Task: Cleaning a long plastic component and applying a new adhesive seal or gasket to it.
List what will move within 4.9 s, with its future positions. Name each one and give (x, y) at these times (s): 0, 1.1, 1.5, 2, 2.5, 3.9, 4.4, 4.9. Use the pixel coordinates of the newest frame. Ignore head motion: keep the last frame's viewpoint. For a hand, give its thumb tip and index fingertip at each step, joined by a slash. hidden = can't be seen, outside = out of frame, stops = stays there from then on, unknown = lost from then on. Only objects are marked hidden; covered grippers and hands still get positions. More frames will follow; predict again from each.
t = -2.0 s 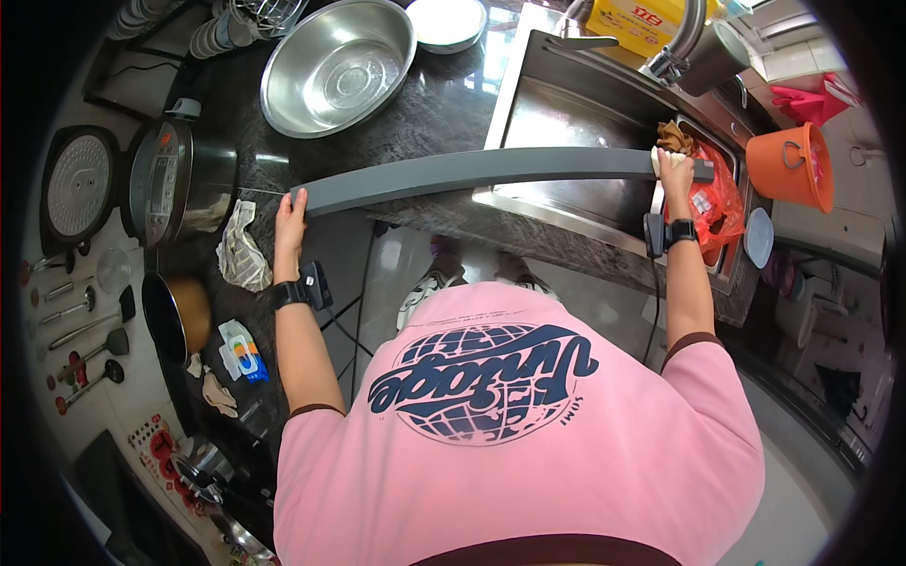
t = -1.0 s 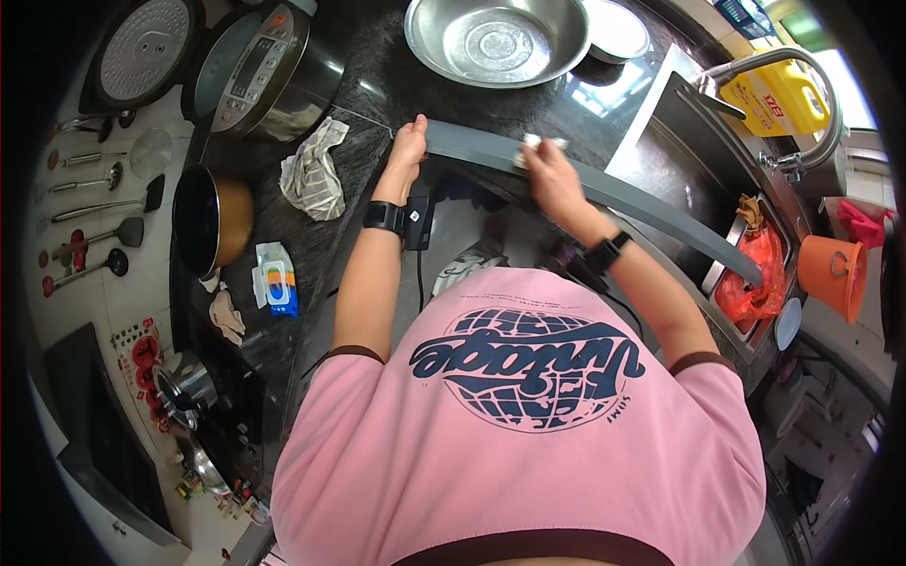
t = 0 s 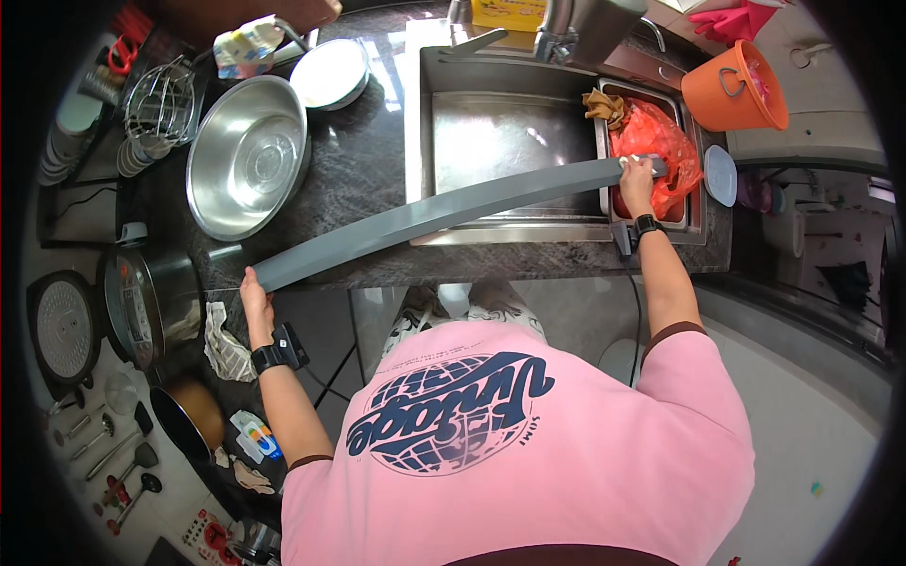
long gray plastic channel: (464, 205) (465, 212) (451, 191) (437, 170) (431, 193) (440, 181) (438, 182) (450, 177)
crumpled white wipe: (627, 163) (575, 177) (566, 134) (568, 116) (554, 145) (355, 235) (353, 237) (580, 116)
left hand: (247, 267)/(259, 267) (233, 270)/(243, 269) (241, 307)/(241, 301) (259, 295)/(242, 285) (264, 295)/(257, 283) (269, 284)/(270, 278) (281, 290)/(281, 283) (261, 290)/(262, 284)
right hand: (625, 163)/(626, 160) (577, 182)/(566, 169) (565, 155)/(555, 148) (562, 133)/(554, 122) (565, 147)/(560, 129) (374, 230)/(361, 226) (368, 235)/(369, 233) (584, 118)/(582, 113)

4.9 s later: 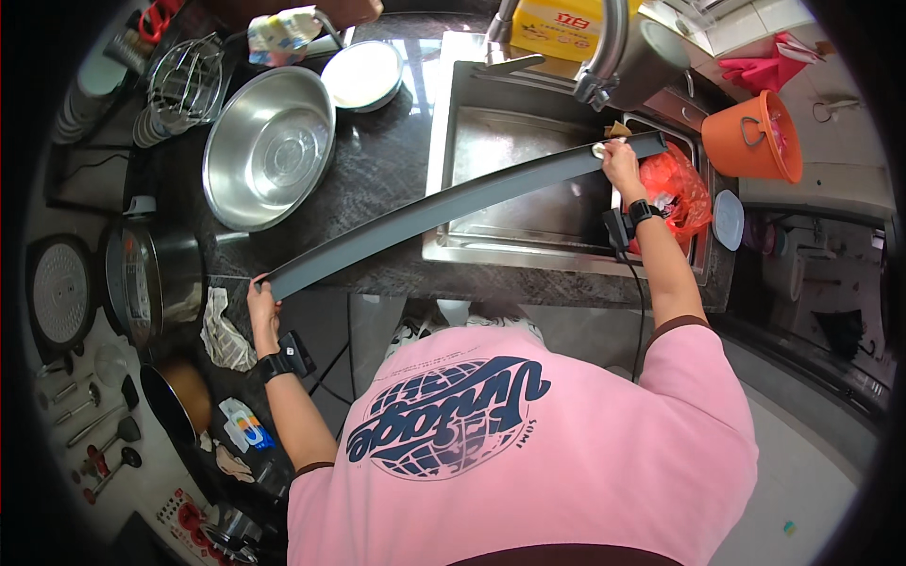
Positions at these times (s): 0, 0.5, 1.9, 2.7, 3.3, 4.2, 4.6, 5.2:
long gray plastic channel: (470, 195) (484, 197) (477, 185) (454, 175) (435, 183) (496, 189) (506, 206) (508, 218)
crumpled white wipe: (602, 149) (625, 154) (603, 148) (606, 134) (658, 196) (658, 196) (658, 196) hidden
left hand: (266, 281)/(267, 274) (259, 285)/(257, 283) (284, 289)/(281, 284) (285, 263)/(276, 265) (253, 285)/(269, 260) (434, 191)/(426, 168) (451, 202)/(442, 179) (477, 189)/(462, 165)
right hand: (605, 151)/(603, 146) (632, 152)/(631, 147) (599, 125)/(599, 122) (610, 106)/(601, 104) (611, 119)/(616, 128) (592, 175)/(589, 175) (609, 182)/(606, 186) (548, 74)/(541, 52)

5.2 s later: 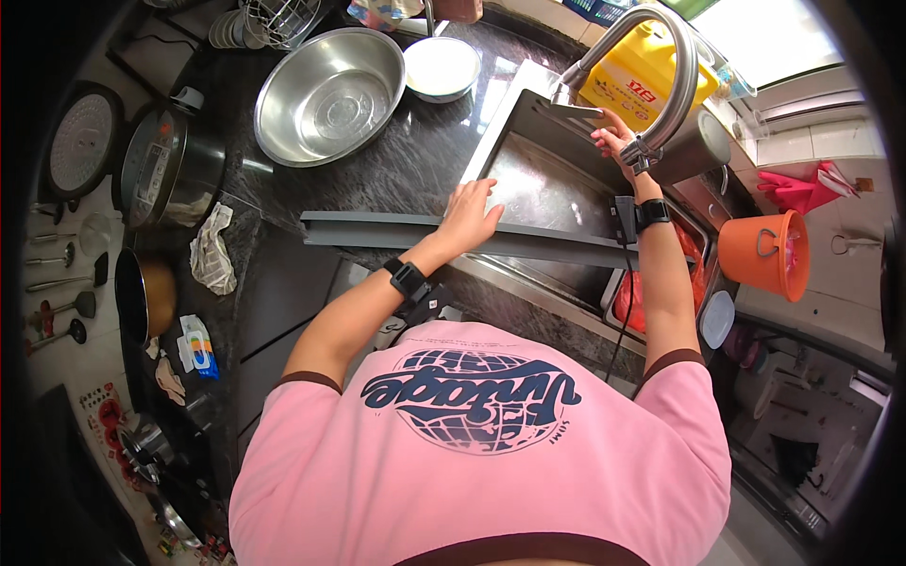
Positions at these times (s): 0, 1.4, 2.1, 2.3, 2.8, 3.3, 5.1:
long gray plastic channel: (521, 241) (484, 230) stops
left hand: (499, 209)/(494, 183) (583, 166)/(600, 170) (590, 170)/(567, 156) (595, 175)/(577, 163) (574, 156)/(590, 166) (595, 172)/(604, 177) (242, 213)/(241, 203)
right hand: (600, 129)/(601, 108) (608, 155)/(603, 139) (594, 167)/(572, 159) (607, 169)/(583, 160) (585, 167)/(569, 161) (599, 166)/(590, 172) (573, 202)/(576, 190)

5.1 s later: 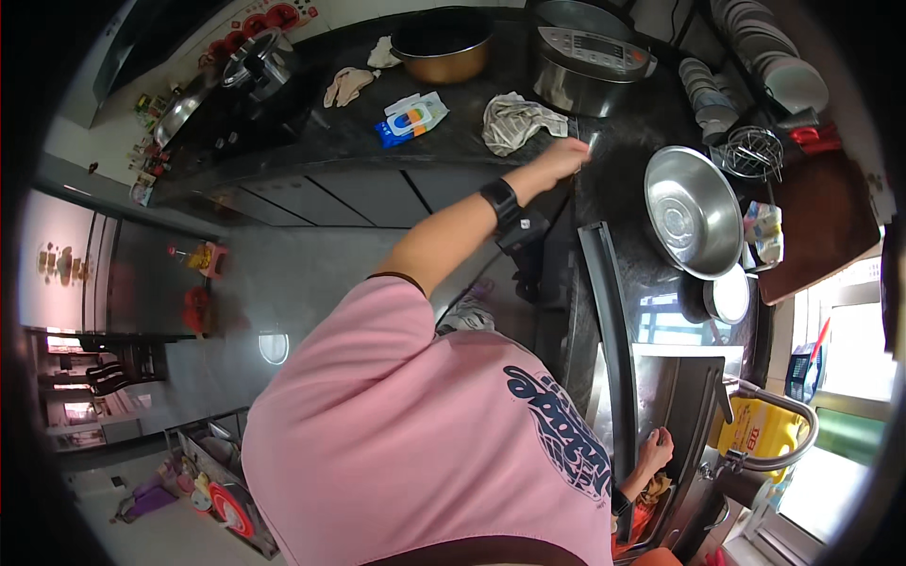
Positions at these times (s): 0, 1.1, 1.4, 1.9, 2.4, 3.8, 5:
striped dishcloth: (518, 122) (511, 150) (531, 119) hidden hidden (516, 117) (516, 117)
left hand: (591, 160)/(594, 154) (527, 143)/(532, 129) (459, 137)/(466, 123) (241, 236)/(246, 228) (202, 254)/(206, 249) (204, 179)/(210, 175) (233, 159)/(244, 156)
right hand: (656, 431)/(663, 429) (541, 129)/(537, 133) (522, 95)/(531, 87) (300, 102)/(304, 96) (134, 43)/(135, 39) unknown

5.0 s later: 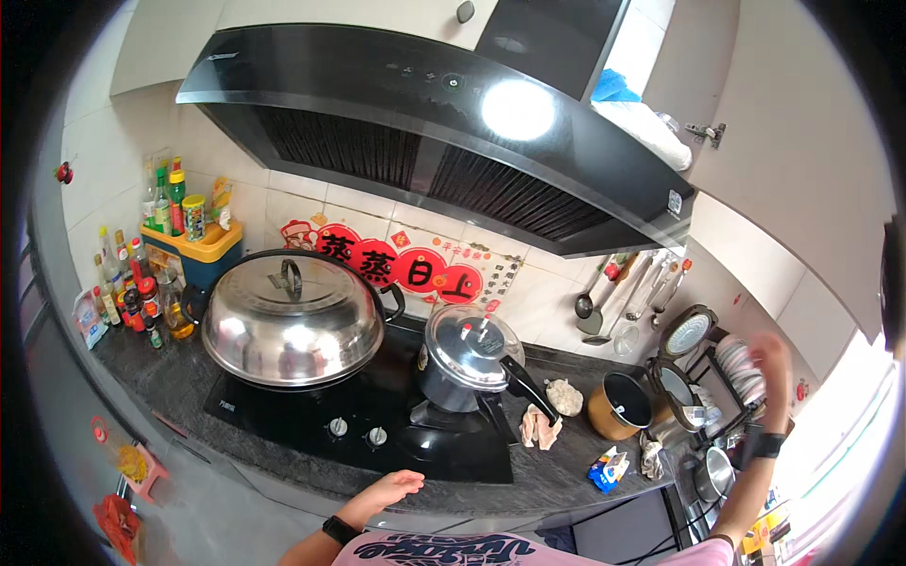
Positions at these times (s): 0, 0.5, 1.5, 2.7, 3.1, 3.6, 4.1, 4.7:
bunch of blue liner strips: (613, 88) (613, 88) (613, 88) (713, 260) (585, 259) (606, 316) (545, 445) outside
left hand: (421, 483)/(425, 479) (400, 476)/(407, 475) (386, 470)/(392, 471) (506, 379)/(522, 360) (583, 249)/(589, 242) (573, 418)/(575, 404) (536, 484)/(539, 452) (405, 562)/(421, 553)
right hand: (767, 337)/(765, 330) (677, 253)/(677, 250) (618, 89)/(634, 77) (729, 328)/(736, 321) (564, 406)/(565, 381) (639, 299)/(607, 283) (619, 342)/(603, 333) (453, 505)/(457, 524)

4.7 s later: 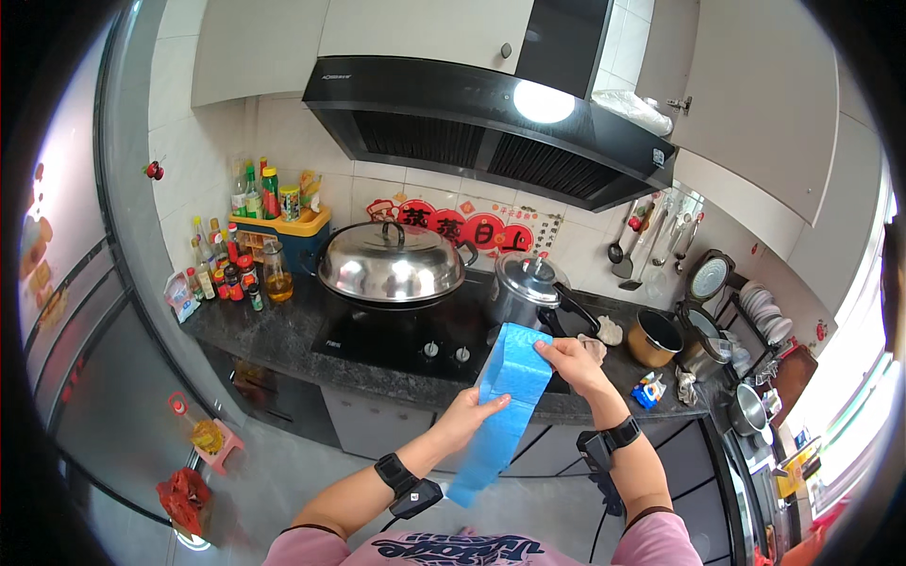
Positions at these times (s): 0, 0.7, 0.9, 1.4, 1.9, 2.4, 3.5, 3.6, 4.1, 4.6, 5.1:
bunch of blue liner strips: (503, 410) (590, 467) (613, 486) (596, 506) (515, 478) (511, 389) (682, 217) (689, 195) (633, 47) (610, 96) (624, 74)
single blue and white liner strip: hidden hidden hidden (656, 546) (607, 483) (550, 434) (636, 317) (637, 305) (673, 198) (654, 230) (685, 216)
left hand: (507, 396)/(516, 396) (590, 453)/(600, 455) (612, 467)/(620, 469) (609, 469)/(615, 472) (538, 422)/(539, 418) (485, 442)/(475, 380) (571, 278)/(581, 272) (566, 273)/(576, 266) (479, 230)/(493, 227) (508, 233)/(519, 233) (467, 230)/(478, 230)
right hand: (538, 342)/(539, 366) (649, 402)/(639, 408) (679, 424)/(675, 420) (663, 487)/(678, 450) (574, 442)/(569, 413) (552, 355)/(552, 346) (697, 251)/(699, 238) (707, 233)/(711, 223) (660, 61)/(673, 51) (681, 135)/(686, 132) (634, 79)/(646, 78)

